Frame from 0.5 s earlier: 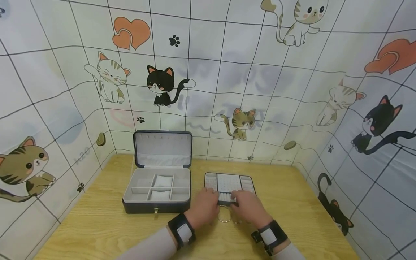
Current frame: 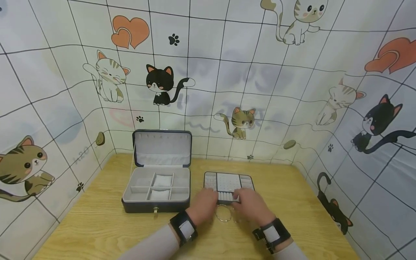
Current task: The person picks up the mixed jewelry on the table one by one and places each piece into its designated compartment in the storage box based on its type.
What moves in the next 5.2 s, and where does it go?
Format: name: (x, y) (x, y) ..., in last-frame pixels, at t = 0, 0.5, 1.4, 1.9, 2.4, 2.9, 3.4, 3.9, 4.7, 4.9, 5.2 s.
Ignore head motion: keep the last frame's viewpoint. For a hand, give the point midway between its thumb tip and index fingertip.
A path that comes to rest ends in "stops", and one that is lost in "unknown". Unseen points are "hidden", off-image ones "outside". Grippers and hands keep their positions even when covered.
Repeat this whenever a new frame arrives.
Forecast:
right hand: (236, 203) (248, 206) (252, 211) (251, 211) (247, 211) (240, 205) (239, 202) (239, 198) stops

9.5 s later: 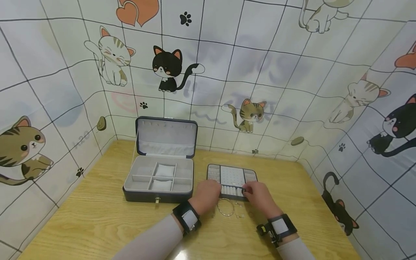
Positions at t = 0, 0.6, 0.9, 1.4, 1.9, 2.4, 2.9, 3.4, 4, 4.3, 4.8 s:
right hand: (246, 192) (246, 193) (246, 194) (246, 193) (246, 193) (246, 193) (246, 192) (247, 192) (246, 196) (248, 202) (251, 208)

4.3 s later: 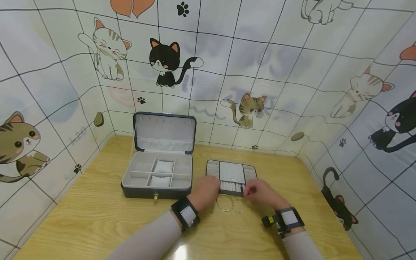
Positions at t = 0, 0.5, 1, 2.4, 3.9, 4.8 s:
right hand: (247, 198) (250, 204) (252, 212) (252, 210) (246, 206) (242, 198)

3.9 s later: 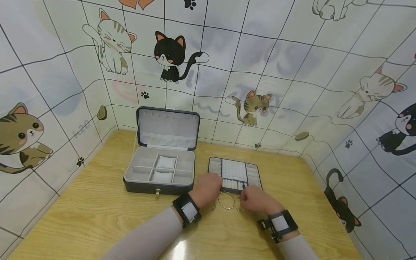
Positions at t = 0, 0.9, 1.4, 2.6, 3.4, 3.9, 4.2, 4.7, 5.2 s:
small silver ring: (241, 196) (241, 193) (241, 191) hidden hidden hidden hidden (245, 185) hidden
right hand: (248, 205) (244, 197) (245, 195) (245, 195) (247, 195) (247, 194) (247, 191) (249, 188) (249, 187)

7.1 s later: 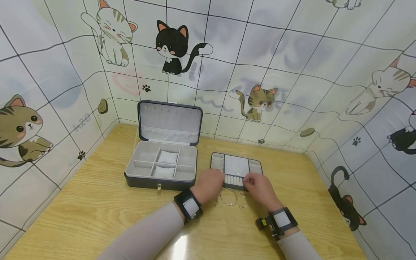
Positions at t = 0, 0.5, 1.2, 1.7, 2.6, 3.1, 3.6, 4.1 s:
small silver earring: (242, 195) (242, 195) (242, 195) hidden hidden (237, 194) (242, 191) (247, 188)
right hand: (246, 183) (246, 183) (246, 183) (242, 188) (242, 197) (243, 198) (245, 191) (248, 185)

